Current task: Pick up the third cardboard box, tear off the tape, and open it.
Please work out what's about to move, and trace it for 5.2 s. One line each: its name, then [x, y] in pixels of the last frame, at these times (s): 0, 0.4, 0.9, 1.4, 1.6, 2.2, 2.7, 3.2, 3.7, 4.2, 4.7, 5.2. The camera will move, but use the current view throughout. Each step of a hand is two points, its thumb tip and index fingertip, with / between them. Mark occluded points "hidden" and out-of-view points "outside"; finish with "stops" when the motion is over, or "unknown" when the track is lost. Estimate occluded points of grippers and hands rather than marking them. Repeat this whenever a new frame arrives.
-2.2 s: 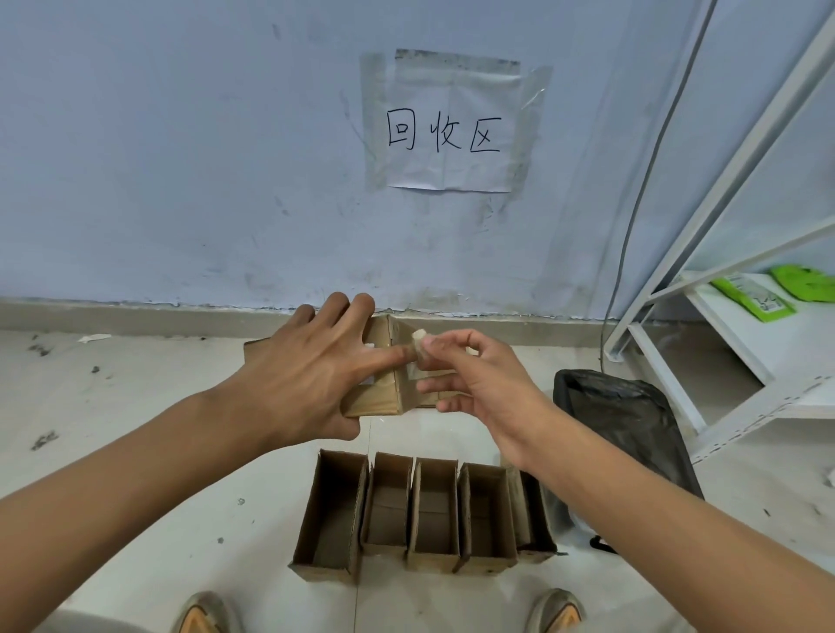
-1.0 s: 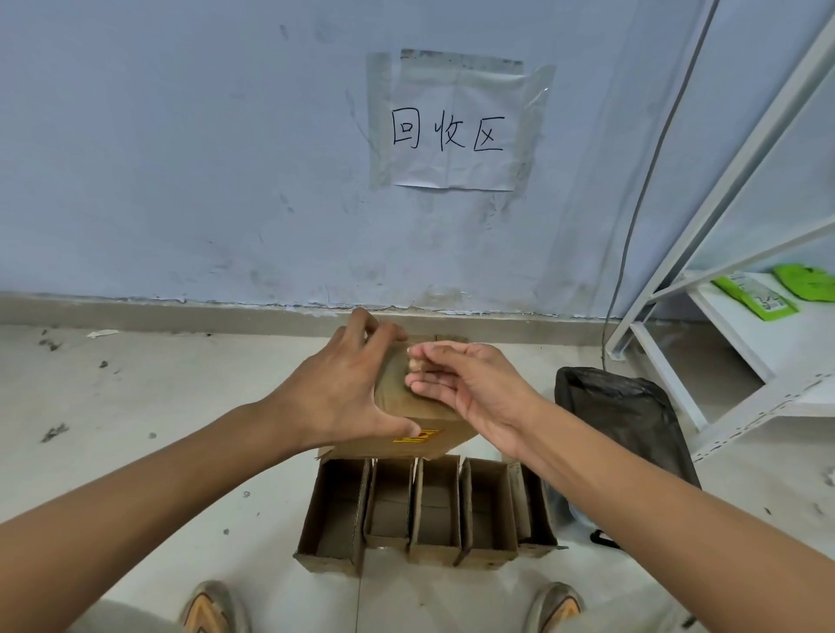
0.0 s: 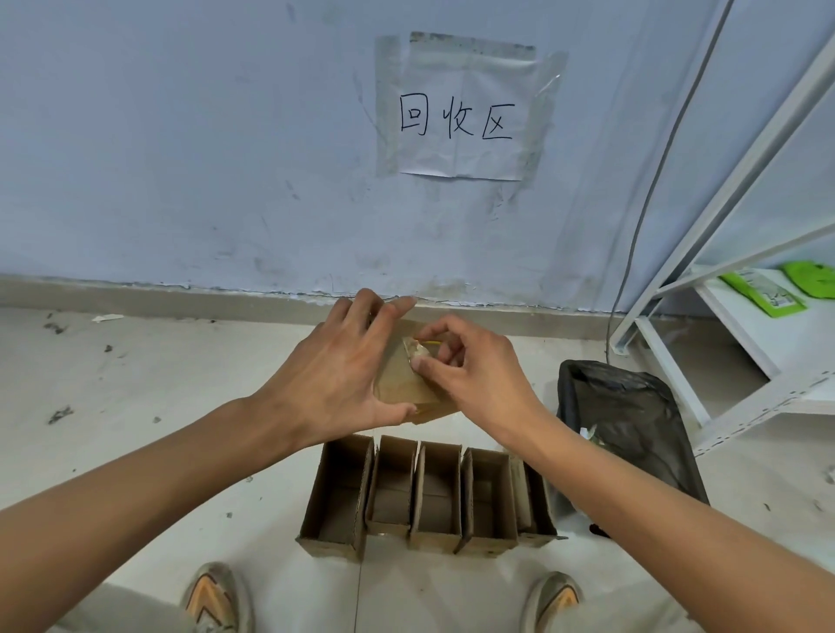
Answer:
cardboard box with white label and yellow stickers: [394, 373] [409, 381] [403, 393] [402, 388] [401, 390] [409, 397] [410, 417] [402, 394] [385, 380] [403, 408] [394, 395] [382, 387]
strip of clear packing tape: [415, 350] [425, 366] [427, 385] [440, 375] [445, 385] [442, 380] [450, 389] [436, 369] [445, 376] [432, 387] [445, 379] [451, 379]
left hand: [414, 415]/[411, 300] [410, 431]/[424, 320] [403, 448]/[418, 334] [389, 443]/[410, 353] [391, 449]/[413, 356] [393, 442]/[423, 346] [419, 452]/[406, 365] [420, 435]/[398, 344] [408, 430]/[399, 340] [405, 454]/[416, 348] [384, 447]/[396, 345] [396, 431]/[401, 334]
right hand: [414, 358]/[419, 344] [424, 371]/[435, 369] [433, 376]/[427, 383] [453, 368]/[444, 376] [454, 372]/[467, 381] [437, 384]/[441, 368] [455, 385]/[445, 376] [438, 370]/[435, 376] [444, 384]/[458, 384] [432, 381]/[424, 379] [449, 386]/[465, 383] [445, 377]/[448, 372]

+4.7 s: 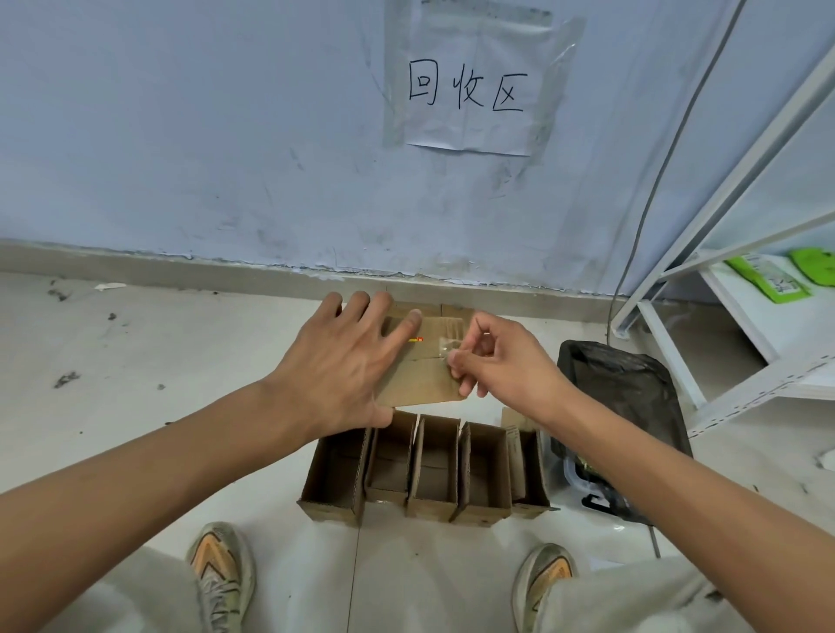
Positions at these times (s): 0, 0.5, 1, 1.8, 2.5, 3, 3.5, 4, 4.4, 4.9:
cardboard box with white label and yellow stickers: [397, 363] [386, 354] [390, 359] [386, 352] [380, 354] [401, 355] [399, 377] [392, 384] [393, 394] [392, 379]
strip of clear packing tape: [447, 348] [454, 349] [460, 349] [457, 325] [445, 332] [451, 332] [446, 319] [444, 344] [437, 344] [436, 345]
left hand: [386, 412]/[400, 314] [398, 398]/[405, 303] [413, 400]/[424, 304] [446, 395]/[429, 303] [425, 402]/[425, 312] [418, 405]/[444, 311] [427, 393]/[437, 297] [440, 393]/[426, 322] [448, 399]/[423, 336] [455, 406]/[433, 340]
right hand: [452, 355]/[468, 353] [448, 346]/[450, 342] [456, 349]/[457, 349] [461, 314]/[477, 319] [441, 333]/[448, 328] [451, 325]/[450, 335] [451, 321]/[446, 313] [446, 349]/[435, 328] [432, 356]/[433, 357] [434, 343]/[451, 364]

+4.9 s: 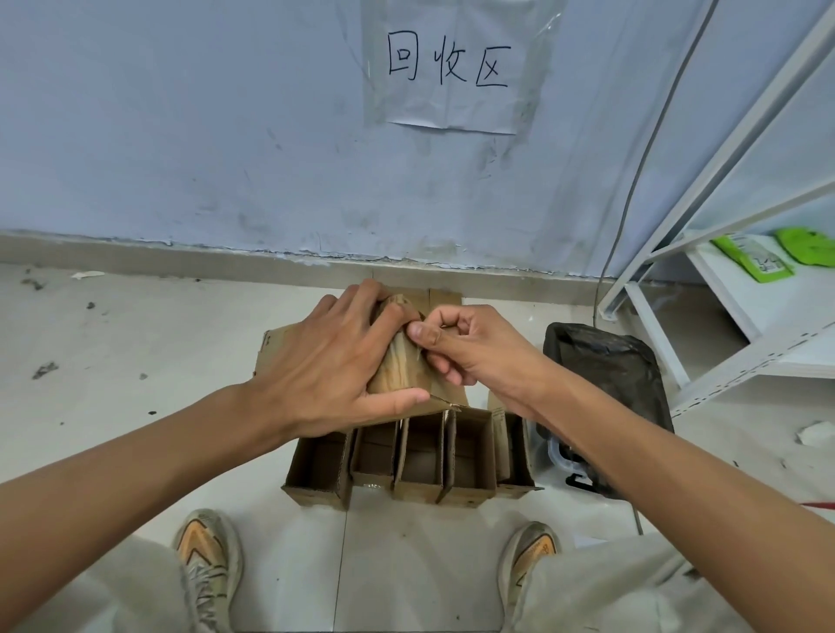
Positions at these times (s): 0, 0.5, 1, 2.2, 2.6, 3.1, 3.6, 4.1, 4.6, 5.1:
cardboard box with white label and yellow stickers: hidden [555, 335] [747, 367] [566, 320] [580, 279] [474, 392] [388, 241] [373, 209] [367, 184] [376, 152]
strip of clear packing tape: [411, 326] [510, 315] [610, 396] [575, 408] hidden hidden hidden hidden hidden hidden
left hand: [429, 387]/[409, 322] [509, 370]/[487, 295] [554, 390]/[534, 324] [530, 372]/[517, 335] [522, 302]/[481, 277] [413, 294]/[403, 255] [365, 266]/[375, 269] [397, 267]/[379, 286] [389, 239]/[349, 214] [324, 226]/[348, 202]
right hand: [408, 324]/[426, 346] [517, 306]/[515, 322] [592, 343]/[607, 348] [563, 422]/[565, 428] [549, 332]/[548, 332] [407, 315]/[448, 276] [438, 298]/[423, 272] [410, 301]/[436, 267] [479, 257]/[483, 292] [491, 215]/[471, 221]

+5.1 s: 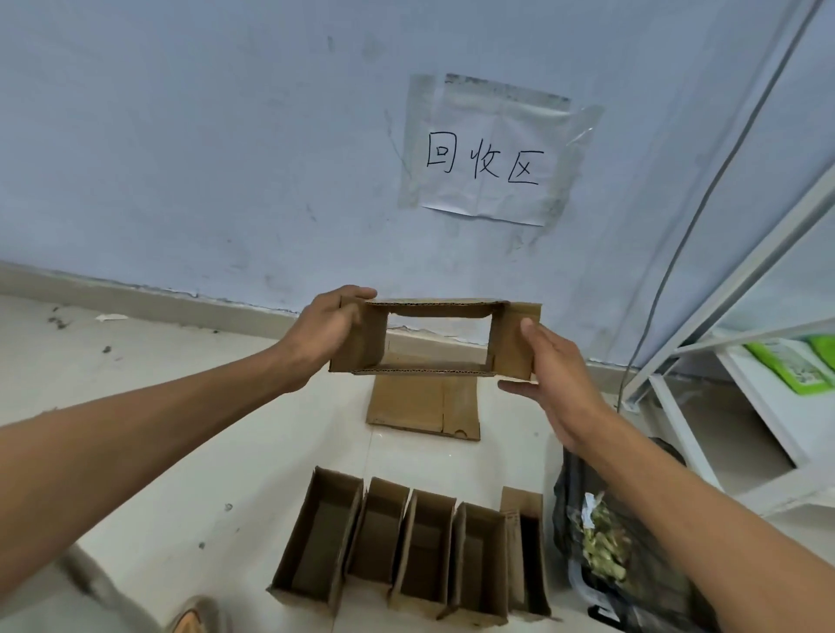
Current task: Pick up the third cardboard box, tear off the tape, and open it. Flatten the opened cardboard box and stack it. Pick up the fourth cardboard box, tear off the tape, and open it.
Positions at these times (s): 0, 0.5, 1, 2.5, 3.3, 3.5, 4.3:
cardboard box with white label and yellow stickers: [436, 339] [441, 298] [448, 296] [425, 374] [467, 394] stops
stained brown cardboard box: [318, 539] [318, 539] [318, 539] [318, 539] [341, 426] [378, 390] [462, 372]
left hand: [350, 315]/[378, 292] [360, 282]/[384, 278] [374, 295]/[375, 292] [374, 405]/[350, 412] [327, 395]/[323, 397] [366, 339]/[368, 350] [413, 230]/[424, 233]
right hand: [523, 321]/[500, 322] [515, 342]/[507, 339] [521, 333]/[521, 322] [441, 392]/[449, 389] [401, 419]/[416, 402] [464, 383]/[463, 354] [487, 346]/[507, 275]

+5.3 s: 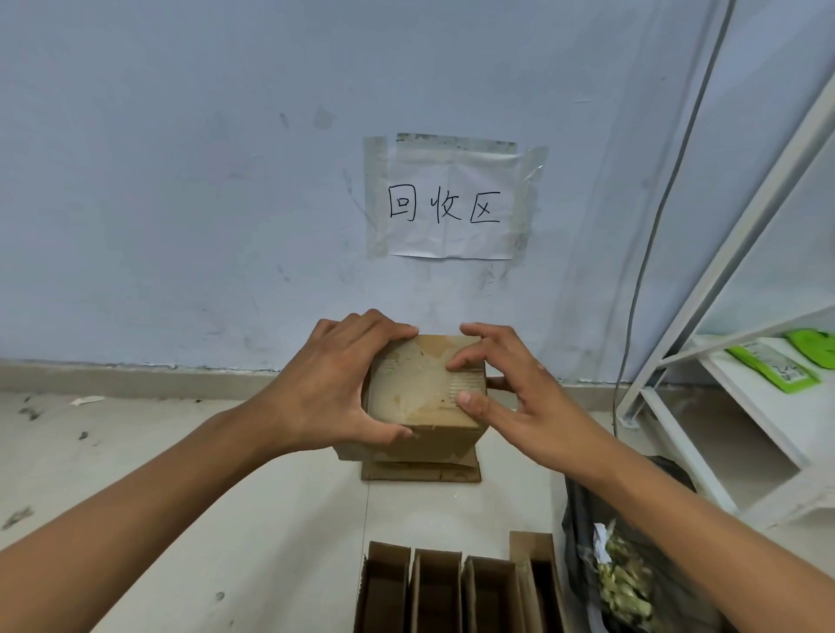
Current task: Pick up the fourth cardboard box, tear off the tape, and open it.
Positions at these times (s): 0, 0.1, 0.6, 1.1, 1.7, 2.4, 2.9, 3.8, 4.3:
stained brown cardboard box: [412, 394] [414, 396] [415, 406] [398, 400] [398, 410] [427, 403] [430, 423] [444, 457] [450, 485]
strip of clear packing tape: [451, 386] [453, 391] [454, 415] [466, 392] [458, 372] [472, 378] [476, 389] [462, 385] [459, 404]
left hand: [412, 441]/[416, 337] [410, 443]/[416, 339] [456, 467]/[453, 353] [452, 449]/[454, 342] [452, 419]/[431, 344] [462, 424]/[454, 365] [466, 418]/[455, 374] [465, 396]/[439, 367] [461, 424]/[445, 393]
right hand: [458, 388]/[447, 366] [465, 385]/[455, 376] [452, 398]/[454, 401] [477, 376]/[472, 383] [475, 365]/[473, 372] [492, 369]/[483, 368] [483, 388]/[469, 382] [471, 392]/[465, 381] [471, 402]/[473, 407]

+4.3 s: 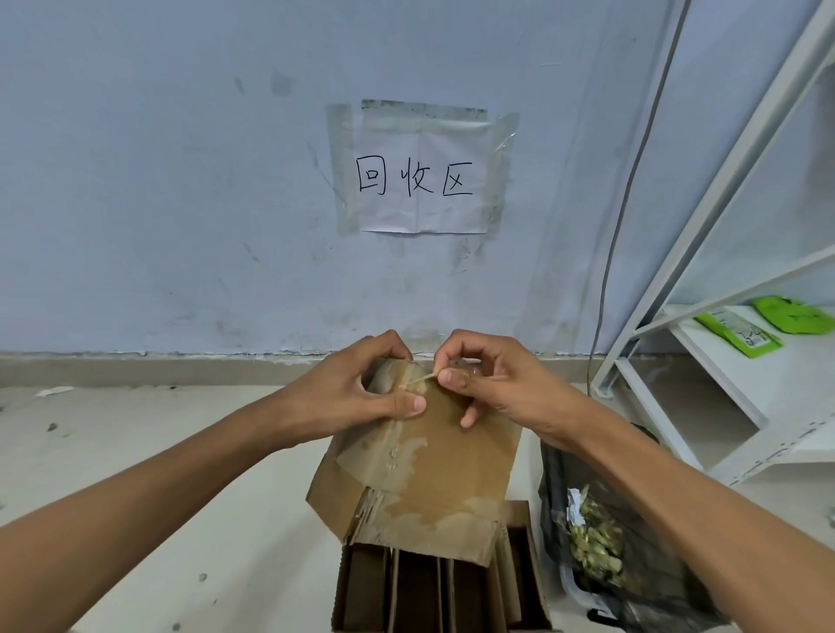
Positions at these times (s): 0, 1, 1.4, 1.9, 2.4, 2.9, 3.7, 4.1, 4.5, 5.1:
stained brown cardboard box: [417, 457] [382, 407] [382, 381] [358, 373] [374, 392] [373, 366] [376, 366] [380, 360] [383, 360] [389, 360]
strip of clear packing tape: [424, 376] [445, 373] [442, 367] [416, 357] [432, 359] [426, 346] [452, 356] [457, 351] [456, 350] hidden
left hand: [425, 396]/[412, 367] [401, 439]/[403, 382] [394, 431]/[397, 379] [385, 419]/[388, 364] [406, 415]/[391, 365] [397, 409]/[386, 360] [371, 415]/[369, 367] [373, 412]/[372, 364] [376, 414]/[371, 368] [368, 411]/[362, 367]
right hand: [436, 374]/[439, 379] [455, 373]/[454, 358] [463, 355]/[428, 358] [434, 344]/[425, 348] [444, 336]/[441, 359] [441, 341]/[422, 336] [456, 348]/[454, 346] [459, 347]/[460, 317] [455, 346]/[470, 343] [442, 326]/[435, 329]

